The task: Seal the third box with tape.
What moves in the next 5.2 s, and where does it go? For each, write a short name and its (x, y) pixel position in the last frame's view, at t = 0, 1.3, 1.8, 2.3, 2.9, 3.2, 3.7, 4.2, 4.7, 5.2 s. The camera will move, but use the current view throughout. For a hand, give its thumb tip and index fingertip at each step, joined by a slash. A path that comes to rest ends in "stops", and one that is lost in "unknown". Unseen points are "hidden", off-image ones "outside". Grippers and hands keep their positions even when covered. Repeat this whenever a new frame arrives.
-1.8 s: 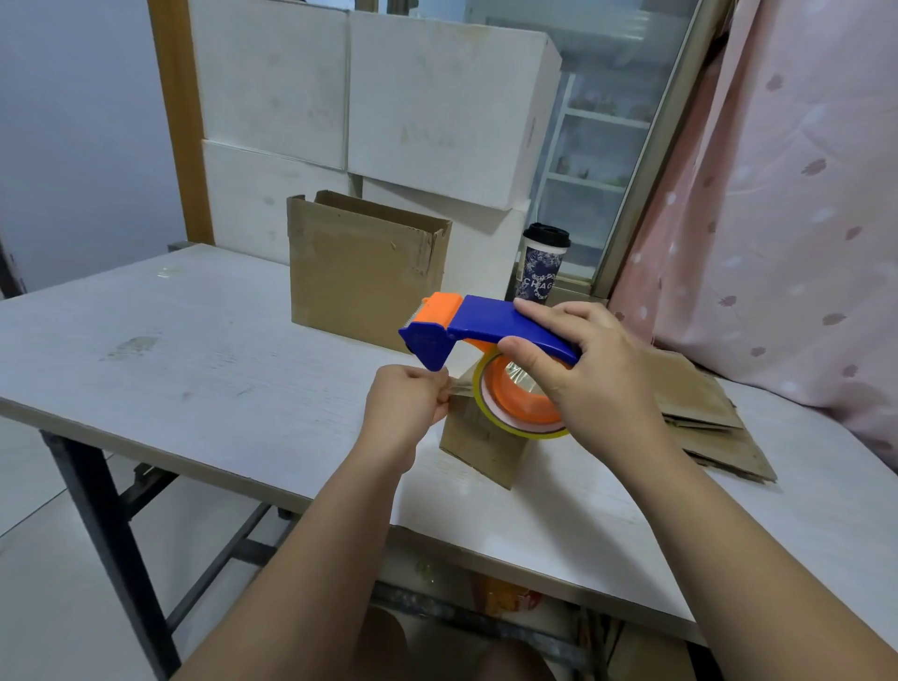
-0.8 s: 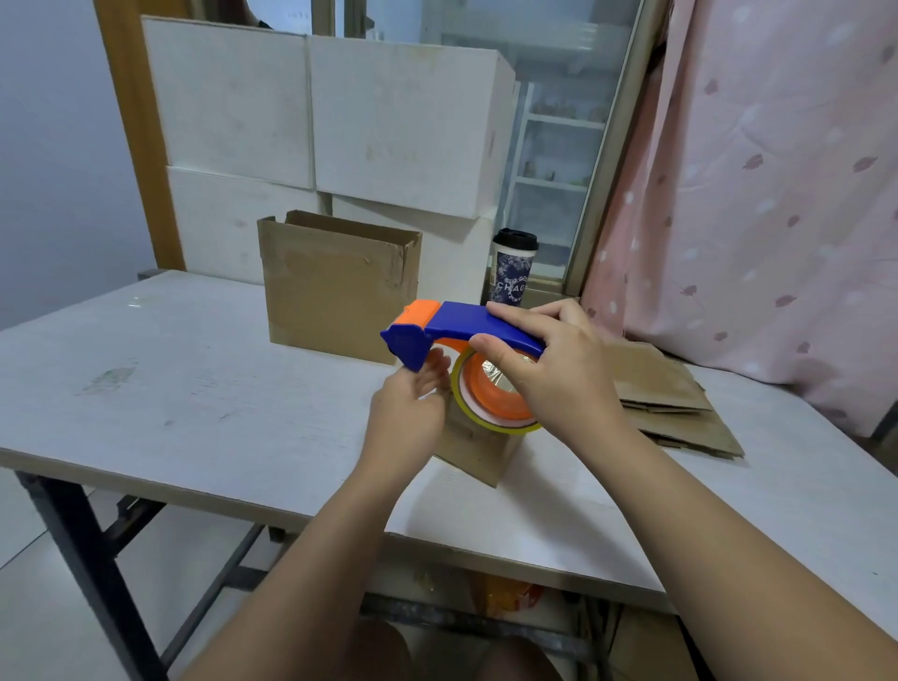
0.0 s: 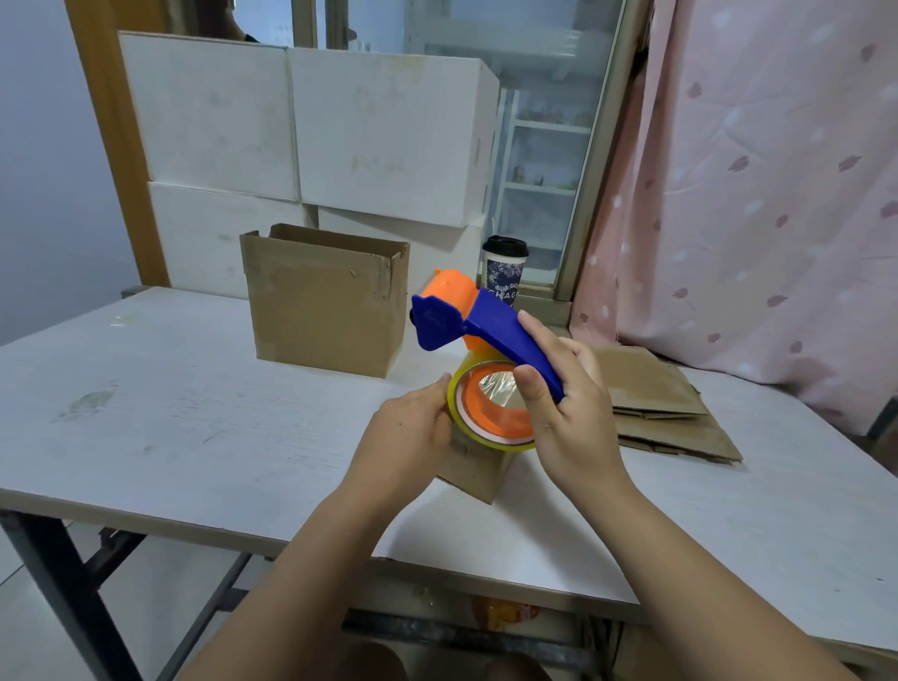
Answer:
blue and orange tape dispenser with tape roll: (485, 355) (593, 413) (627, 439) (638, 435) (520, 413) (538, 407) (545, 419) (586, 456) (586, 465) (560, 482)
small brown cardboard box: (476, 456) (489, 454) (489, 432) (487, 428) (422, 391) (429, 392) (433, 395) (436, 399) stops
left hand: (455, 393)/(463, 381) (453, 417)/(470, 387) (456, 417)/(475, 366) (483, 444)/(487, 358) (445, 417)/(440, 419) (425, 429)/(444, 398) (423, 417)/(443, 397) (414, 428)/(447, 390) (409, 427)/(446, 387) (441, 411)/(450, 394)
right hand: (532, 362)/(527, 309) (580, 407)/(555, 347) (614, 430)/(598, 373) (593, 432)/(581, 381) (471, 432)/(493, 380) (496, 435)/(506, 337) (516, 445)/(514, 352) (551, 449)/(540, 370) (565, 449)/(563, 384) (530, 459)/(504, 397)

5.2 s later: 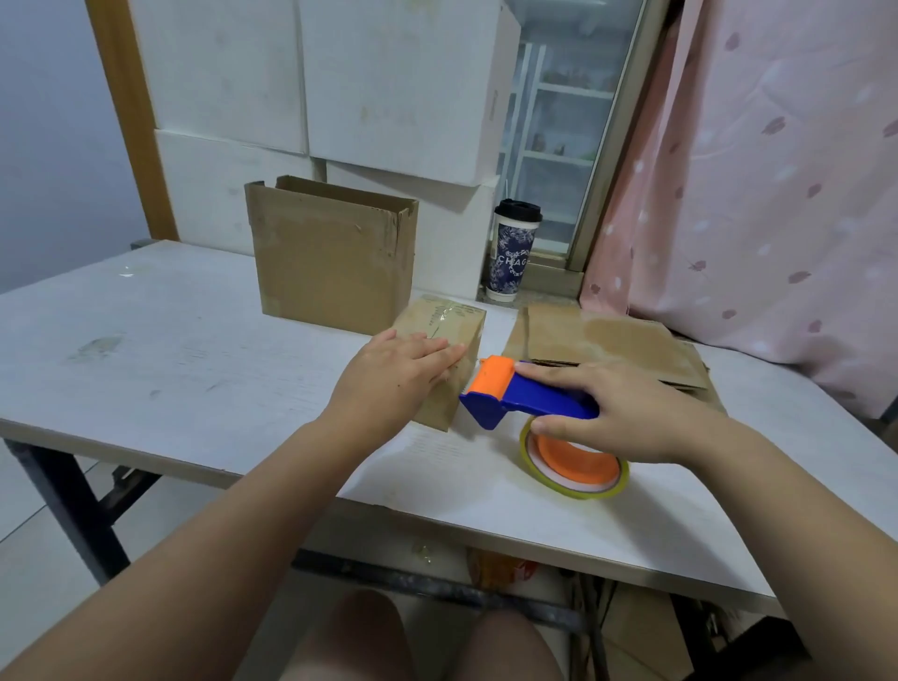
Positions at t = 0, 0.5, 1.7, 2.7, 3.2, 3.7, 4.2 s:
blue and orange tape dispenser with tape roll: (550, 420) (556, 383) (578, 434) (593, 440) stops
small brown cardboard box: (441, 357) (437, 342) (453, 342) (432, 347) (432, 355) stops
left hand: (441, 369)/(452, 353) (467, 418)/(480, 350) (476, 413)/(463, 417) (457, 394)/(447, 385) (431, 375)/(440, 350) (393, 342)/(409, 328) (390, 359)/(399, 348)
right hand: (528, 417)/(505, 355) (503, 373)/(482, 349) (554, 401)/(570, 439) (479, 378)/(485, 336) (469, 396)/(457, 332) (484, 355)/(449, 339) (460, 367)/(448, 339)

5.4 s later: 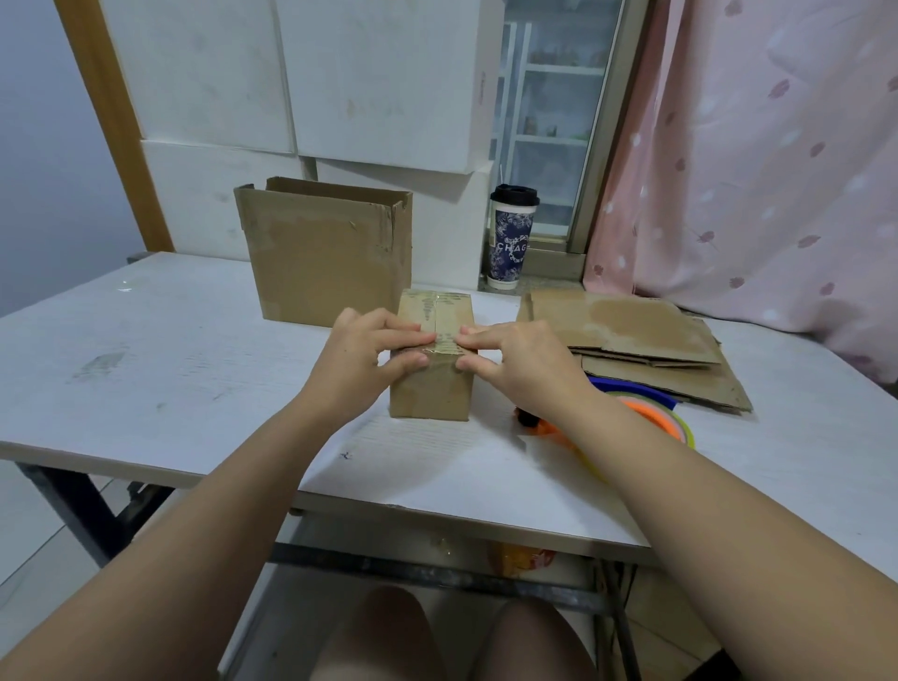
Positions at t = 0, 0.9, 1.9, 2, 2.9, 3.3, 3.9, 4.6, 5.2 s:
small brown cardboard box: (432, 357) (432, 357) (433, 358) (428, 362) (381, 334) (361, 365) (346, 365) (359, 338) (335, 316)
left hand: (427, 349)/(434, 327) (416, 354)/(429, 334) (433, 368)/(430, 341) (429, 368)/(426, 348) (330, 311)/(314, 303) (268, 381)/(282, 351) (284, 305)/(296, 343) (333, 313)/(327, 345) (318, 326)/(239, 267)
right hand: (455, 356)/(453, 331) (464, 359)/(459, 342) (452, 372)/(453, 339) (446, 352)/(453, 329) (390, 425)/(373, 319) (403, 373)/(419, 313) (422, 375)/(348, 345) (396, 356)/(387, 323) (367, 327)/(384, 294)

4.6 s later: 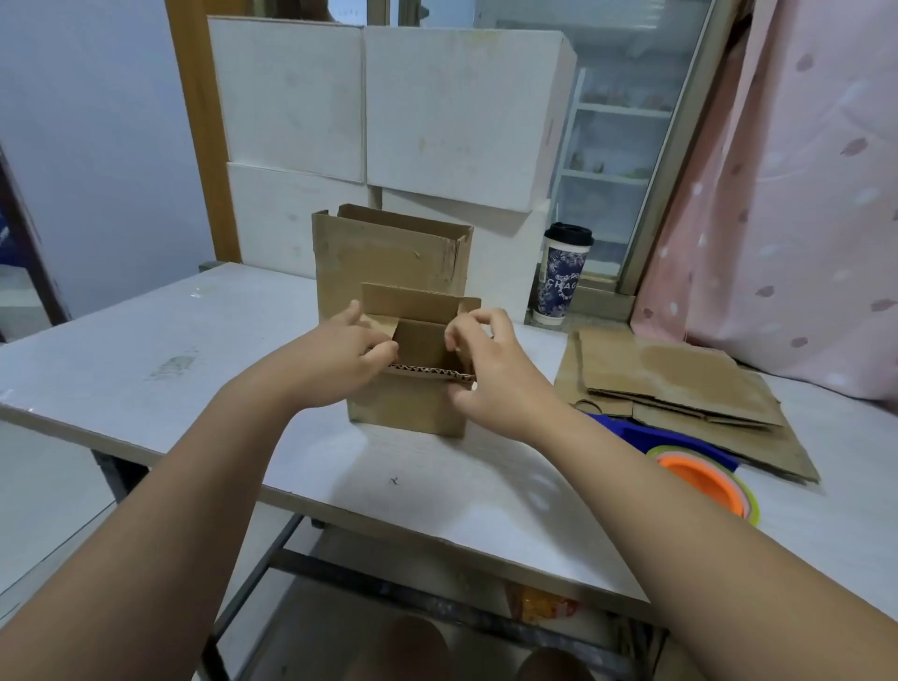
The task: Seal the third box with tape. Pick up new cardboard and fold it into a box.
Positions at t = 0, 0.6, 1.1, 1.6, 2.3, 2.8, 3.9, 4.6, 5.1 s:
small brown cardboard box: (413, 362) (388, 336) (354, 319) (334, 304) stops
medium brown folding cardboard box: (675, 378) (675, 378) (675, 378) (675, 378) (646, 371) (651, 373) (501, 253) (446, 377) (447, 378)
left hand: (397, 338)/(386, 367) (377, 347)/(311, 286) (356, 353)/(335, 326) (368, 345)/(369, 318) (614, 348)/(619, 351) (618, 359)/(600, 359) (467, 294)/(442, 233) (393, 289)/(376, 245) (414, 277)/(398, 307)
right hand: (452, 385)/(448, 353) (423, 353)/(443, 322) (391, 339)/(409, 273) (420, 331)/(438, 265) (699, 369)/(685, 363) (708, 408)/(737, 392) (568, 250)/(580, 217) (489, 368)/(542, 264) (464, 373)/(483, 301)

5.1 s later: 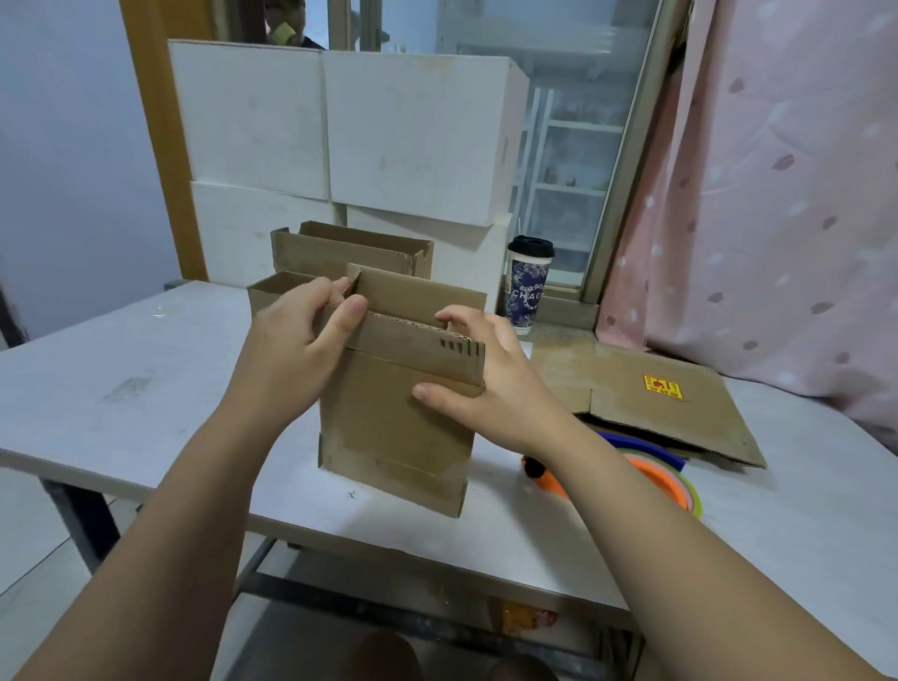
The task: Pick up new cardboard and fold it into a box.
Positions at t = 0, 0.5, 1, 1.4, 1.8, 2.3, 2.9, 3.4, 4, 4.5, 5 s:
medium brown folding cardboard box: (403, 392) (400, 390) (401, 395) (396, 406) (407, 340) (402, 389) (432, 408) (418, 421) (411, 427) (404, 428) (404, 439)
left hand: (359, 294)/(347, 323) (348, 312)/(340, 272) (333, 321)/(321, 270) (338, 312)/(354, 318) (296, 293)/(325, 319) (342, 387)/(332, 385) (368, 444)/(378, 425) (354, 364)/(343, 329) (374, 394)/(342, 327) (340, 358)/(331, 319) (343, 373)/(331, 316)
right hand: (412, 386)/(431, 315) (451, 324)/(433, 358) (450, 331)/(468, 294) (473, 331)/(455, 339) (378, 376)/(375, 377) (387, 407)/(519, 311) (448, 422)/(527, 328) (451, 430)/(449, 391) (437, 433)/(450, 357) (431, 419)/(438, 364) (472, 391)/(459, 354)

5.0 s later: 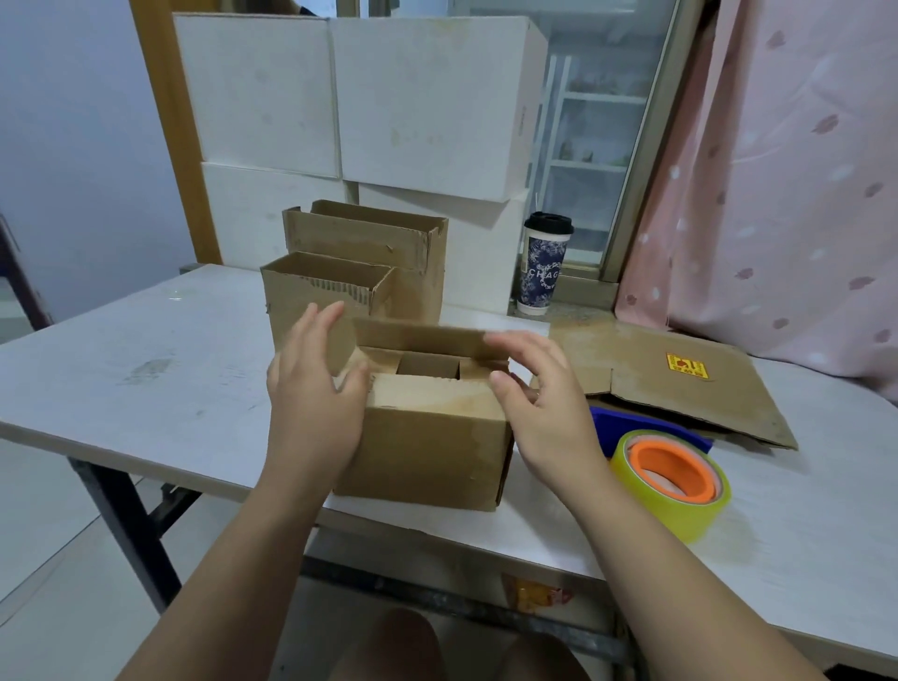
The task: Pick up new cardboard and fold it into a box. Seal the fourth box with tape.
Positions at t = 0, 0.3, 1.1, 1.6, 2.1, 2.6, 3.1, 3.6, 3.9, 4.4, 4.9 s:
blue and orange tape dispenser with tape roll: (654, 468) (654, 468) (637, 466) (639, 422) (569, 329) (497, 282) (474, 276) (452, 289) (412, 286) (392, 281) (385, 284)
medium brown folding cardboard box: (424, 418) (436, 431) (439, 440) (435, 443) (454, 426) (418, 401) stops
left hand: (359, 353)/(345, 294) (404, 362)/(406, 348) (470, 394)/(437, 378) (476, 395)/(439, 380) (499, 380)/(480, 388) (430, 312)/(461, 311) (430, 304)/(445, 329) (407, 318)/(406, 334) (364, 324)/(372, 339) (346, 332)/(356, 353) (346, 337)/(360, 360)
right hand: (491, 371)/(478, 332) (491, 368)/(475, 370) (641, 465)/(628, 445) (631, 422)/(618, 416) (610, 288)/(557, 326) (542, 251)/(525, 239) (515, 254)/(511, 228) (476, 270)/(472, 237) (435, 277)/(427, 245) (434, 272)/(428, 237) (429, 275)/(433, 232)

